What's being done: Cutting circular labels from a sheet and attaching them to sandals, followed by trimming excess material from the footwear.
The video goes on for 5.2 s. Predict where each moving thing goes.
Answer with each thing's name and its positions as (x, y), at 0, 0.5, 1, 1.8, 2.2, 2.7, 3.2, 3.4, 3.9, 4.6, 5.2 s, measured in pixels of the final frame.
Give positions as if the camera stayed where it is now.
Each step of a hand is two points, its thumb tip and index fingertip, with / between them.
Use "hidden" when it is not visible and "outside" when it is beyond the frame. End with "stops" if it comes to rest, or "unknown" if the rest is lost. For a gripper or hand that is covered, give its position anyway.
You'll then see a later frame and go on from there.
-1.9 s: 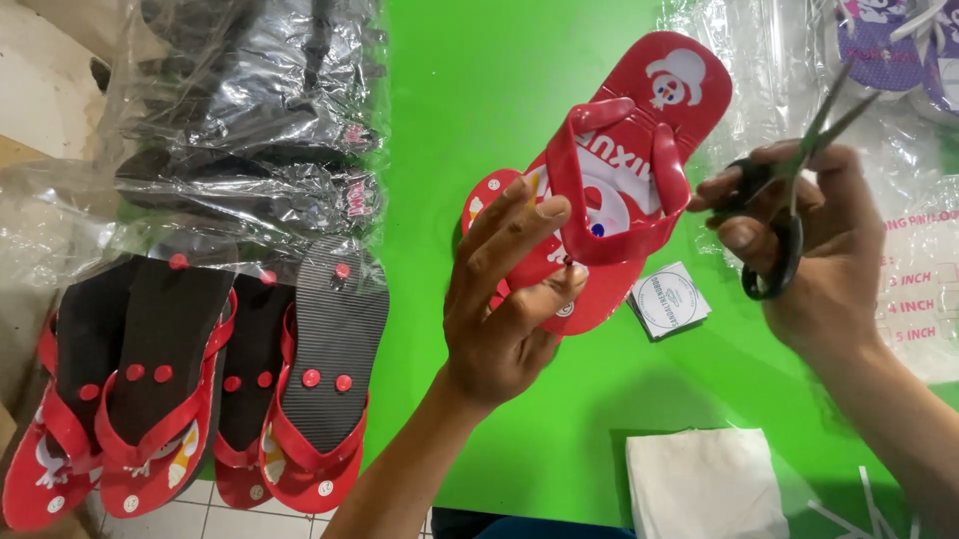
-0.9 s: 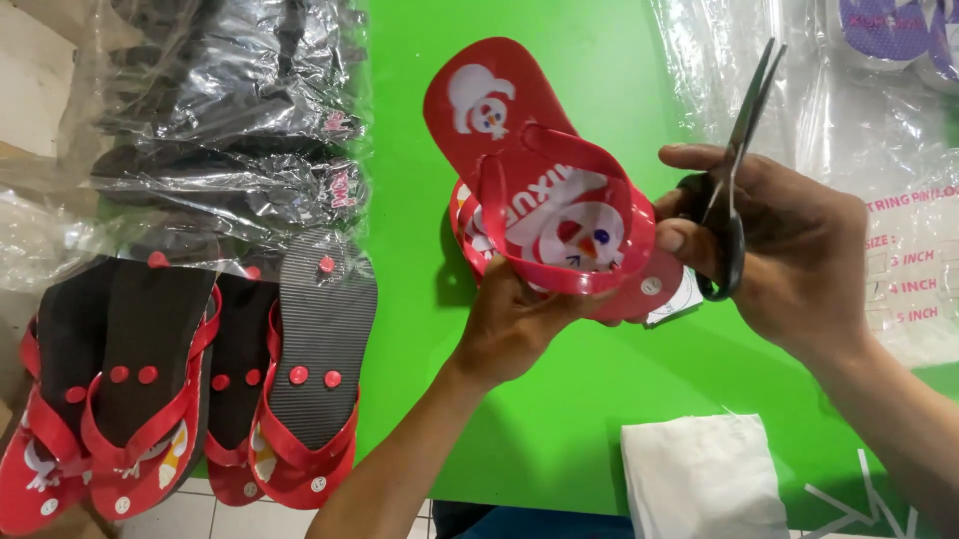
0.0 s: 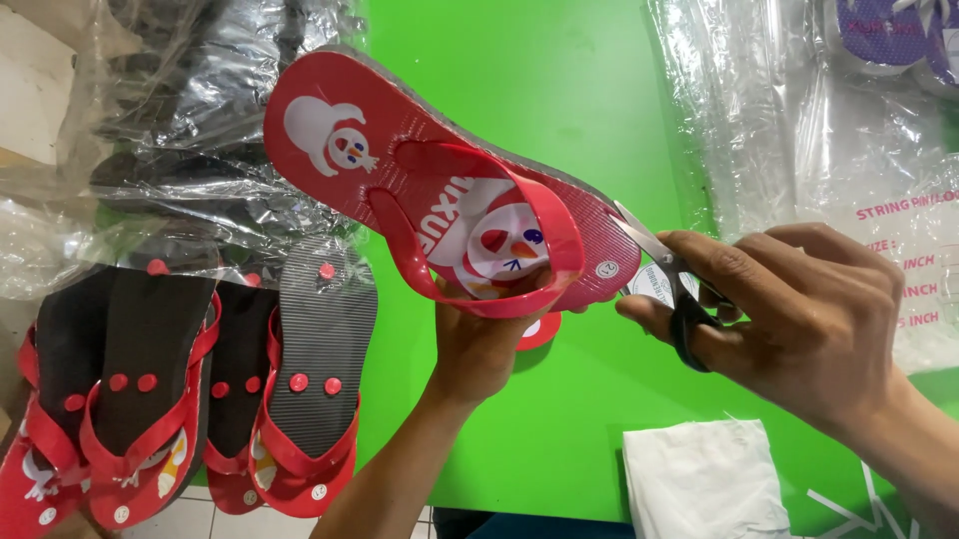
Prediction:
red Mixue snowman flip-flop: (453, 187) (463, 201) (446, 209) (453, 246) (468, 243) (467, 251) (472, 257) (470, 260) (489, 256) (501, 259) (501, 258)
black-handled scissors: (677, 279) (682, 284) (709, 294) (678, 329) (680, 342) (675, 348) (673, 354) (674, 350) (675, 353) (678, 349) (678, 346)
left hand: (562, 292)/(547, 251) (569, 295)/(548, 248) (555, 314)/(531, 263) (518, 314)/(513, 255) (498, 302)/(518, 256) (490, 299)/(549, 271) (488, 277)/(582, 287) (484, 280)/(584, 289) (525, 291)/(562, 294) (513, 283)/(582, 294) (535, 303)/(574, 281)
right hand: (625, 308)/(671, 249) (627, 320)/(674, 254) (651, 369)/(691, 265) (636, 370)/(671, 306) (633, 394)/(667, 326) (626, 408)/(664, 323) (627, 396)/(669, 338) (629, 391)/(672, 334) (628, 406)/(676, 337) (633, 415)/(671, 324) (635, 408)/(675, 319)

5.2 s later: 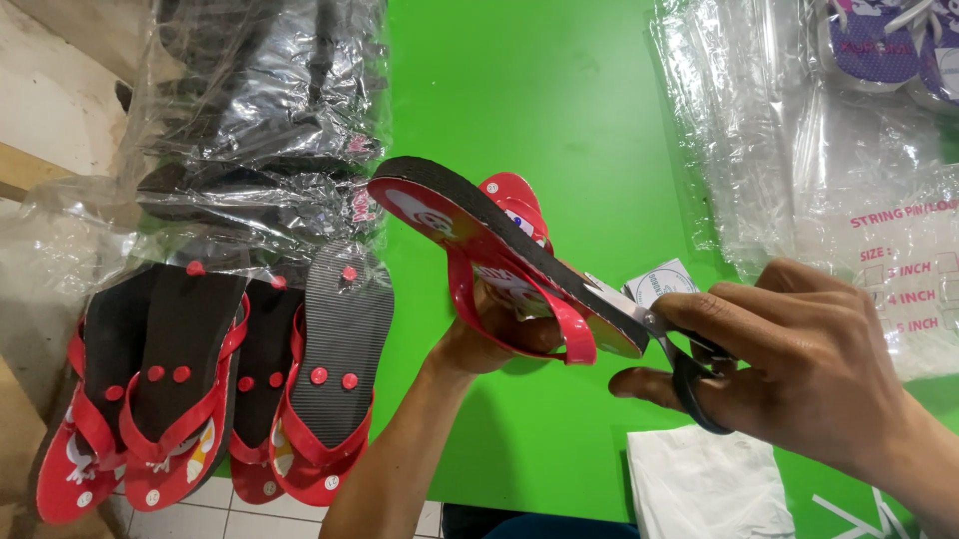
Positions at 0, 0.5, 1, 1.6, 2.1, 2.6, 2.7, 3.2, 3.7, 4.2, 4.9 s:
red Mixue snowman flip-flop: (506, 260) (513, 263) (546, 260) (639, 288) (637, 274) (615, 266) (605, 260) (535, 236) (473, 243) (481, 249) (478, 249)
black-handled scissors: (670, 340) (669, 340) (718, 302) (855, 262) (816, 269) (777, 265) (763, 273) (698, 294) (652, 325) (657, 333) (657, 340)
left hand: (538, 302)/(576, 284) (563, 330)/(582, 289) (571, 337)/(576, 277) (592, 313)/(586, 288) (565, 295)/(555, 265) (537, 268)/(537, 241) (524, 263)/(517, 224) (613, 290)/(610, 261) (557, 278)/(539, 253) (567, 290)/(549, 264) (563, 294)/(545, 268)
right hand: (629, 400)/(667, 315) (628, 390)/(665, 323) (663, 355)/(668, 274) (736, 305)/(770, 225) (744, 295)/(763, 218) (719, 292)/(735, 228) (710, 300)/(720, 236) (639, 313)/(661, 259) (611, 351)/(634, 296) (613, 348)/(639, 308) (617, 366)/(649, 319)

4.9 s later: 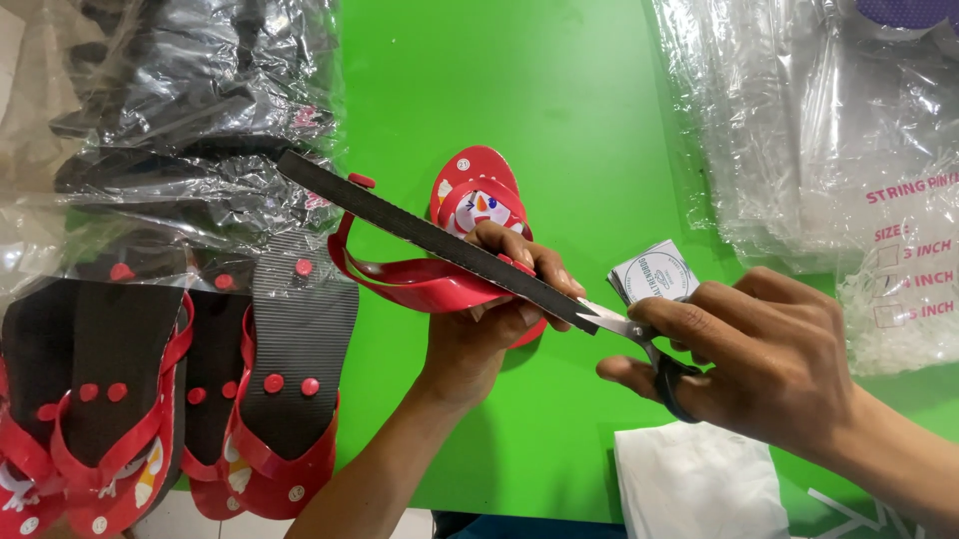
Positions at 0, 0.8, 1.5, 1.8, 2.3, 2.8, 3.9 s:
red Mixue snowman flip-flop: (439, 250) (445, 250) (452, 253) (458, 250) (464, 252) (470, 254) (478, 259)
left hand: (540, 302)/(520, 268) (542, 307)/(525, 270) (545, 311)/(532, 274) (552, 311)/(539, 282) (558, 318)/(542, 279) (562, 320)/(544, 281) (567, 328)/(552, 286)
right hand: (605, 374)/(641, 320) (602, 382)/(643, 327) (603, 380)/(649, 330) (603, 374)/(654, 334) (605, 389)/(650, 330) (609, 374)/(659, 335) (609, 393)/(653, 330)

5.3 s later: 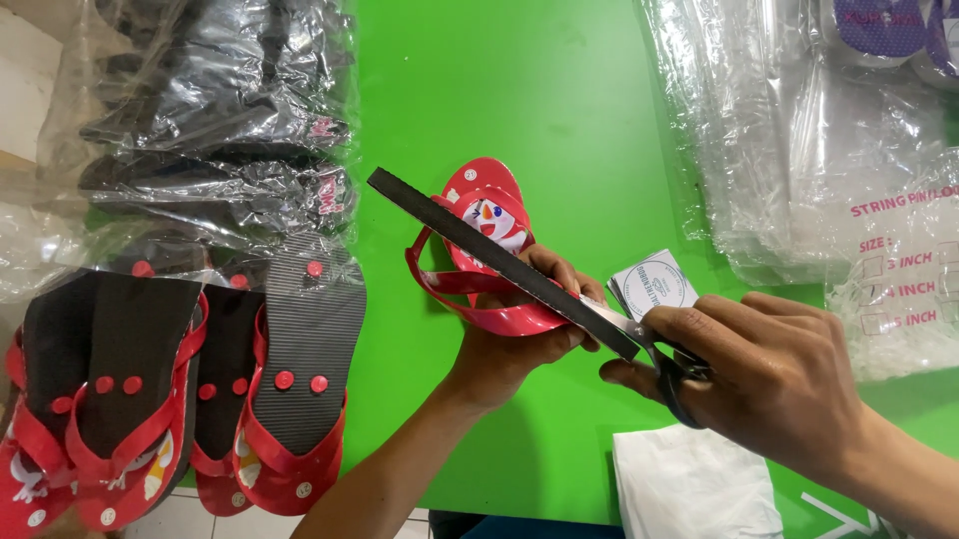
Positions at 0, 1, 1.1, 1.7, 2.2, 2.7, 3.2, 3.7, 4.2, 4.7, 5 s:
red Mixue snowman flip-flop: (502, 268) (558, 265) (613, 286) (593, 345) (572, 359) (584, 356) (584, 357) (587, 359) (558, 320) (535, 295) (555, 272)
black-handled scissors: (656, 347) (720, 311) (760, 285) (712, 372) (696, 372) (699, 375) (700, 373) (701, 381) (689, 346) (673, 292) (711, 267)
left hand: (589, 333)/(569, 295) (602, 349)/(612, 326) (623, 359)/(630, 326) (575, 356)/(596, 279) (579, 377)/(587, 331) (586, 370)/(592, 327) (583, 370)/(592, 328) (592, 371)/(606, 334) (539, 295)/(546, 271) (431, 241)/(466, 217) (509, 305)/(493, 212)
right hand: (609, 376)/(656, 334) (655, 364)/(667, 272) (691, 345)/(696, 250) (637, 374)/(663, 327) (646, 430)/(661, 336) (649, 405)/(686, 344) (654, 400)/(697, 354) (655, 424)/(695, 355) (647, 411)/(651, 327) (635, 347)/(622, 299) (658, 324)/(652, 275)

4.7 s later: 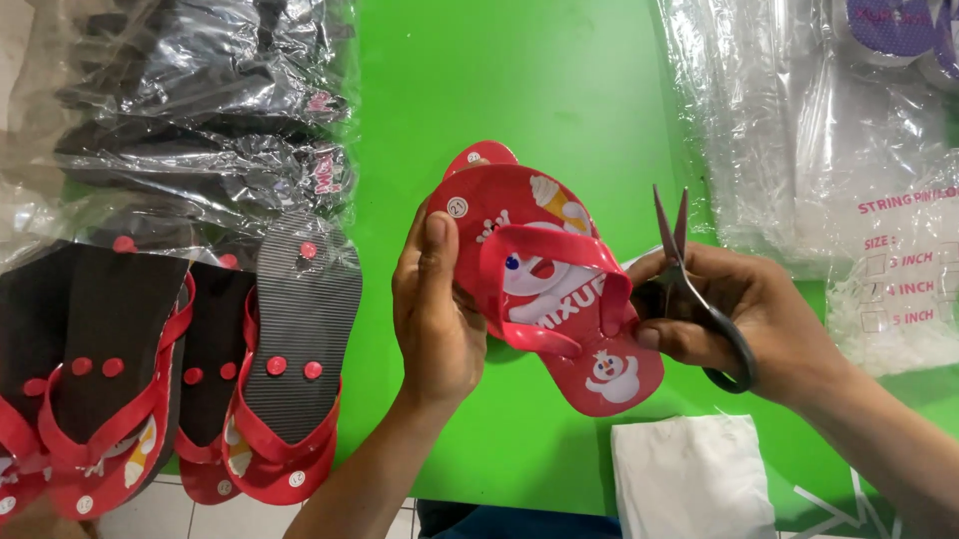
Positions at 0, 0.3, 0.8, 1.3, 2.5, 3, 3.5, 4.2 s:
red Mixue snowman flip-flop: (542, 284) (565, 261) (574, 246) (580, 238) (527, 200) (525, 198) (580, 226) (639, 258)
black-handled scissors: (682, 284) (722, 261) (747, 259) (754, 246) (676, 314) (678, 308) (772, 259) (804, 288)
left hand: (437, 225)/(473, 201) (523, 292)/(502, 196) (587, 285)/(596, 297) (592, 324)/(592, 287) (577, 303)/(567, 279) (578, 294)/(564, 270) (609, 321)/(599, 295) (609, 337)/(594, 322)
right hand: (641, 340)/(628, 291) (666, 317)/(660, 267) (674, 311)/(678, 266) (680, 298)/(683, 257) (668, 333)/(699, 305) (673, 320)/(689, 305) (691, 295)/(733, 198) (715, 306)/(757, 241)

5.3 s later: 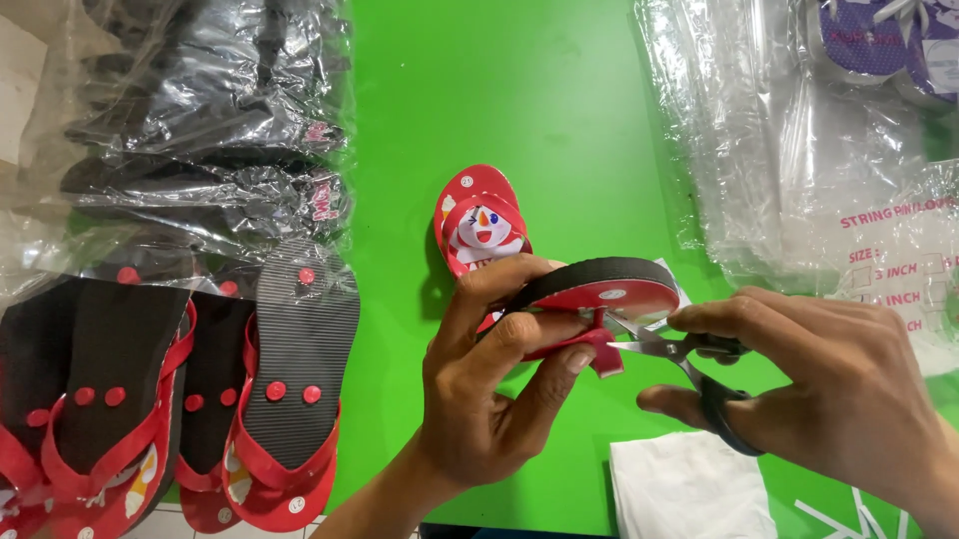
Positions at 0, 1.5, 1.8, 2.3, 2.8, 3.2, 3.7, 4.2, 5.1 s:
red Mixue snowman flip-flop: (592, 299) (609, 316) (606, 310) (607, 312) (606, 311) (608, 312) (614, 322) (620, 334) (614, 335)
black-handled scissors: (689, 358) (688, 363) (686, 366) (688, 367) (687, 361) (691, 365) (691, 368) (694, 381) (689, 381)
second red Mixue snowman flip-flop: (485, 246) (485, 246) (485, 246) (485, 246) (497, 245) (500, 246) (504, 246) stops
left hand: (575, 347)/(581, 320) (599, 350)/(605, 335) (588, 346)/(600, 327) (594, 347)/(599, 333) (594, 348)/(599, 337) (596, 350)/(602, 335) (599, 354)/(605, 340) (603, 372)/(610, 362) (600, 375)/(608, 367)
right hand: (651, 418)/(682, 331) (653, 382)/(701, 339) (645, 421)/(678, 340) (643, 396)/(693, 345) (647, 378)/(699, 343) (647, 386)/(689, 342) (648, 398)/(695, 349) (658, 406)/(703, 354) (655, 403)/(706, 365)

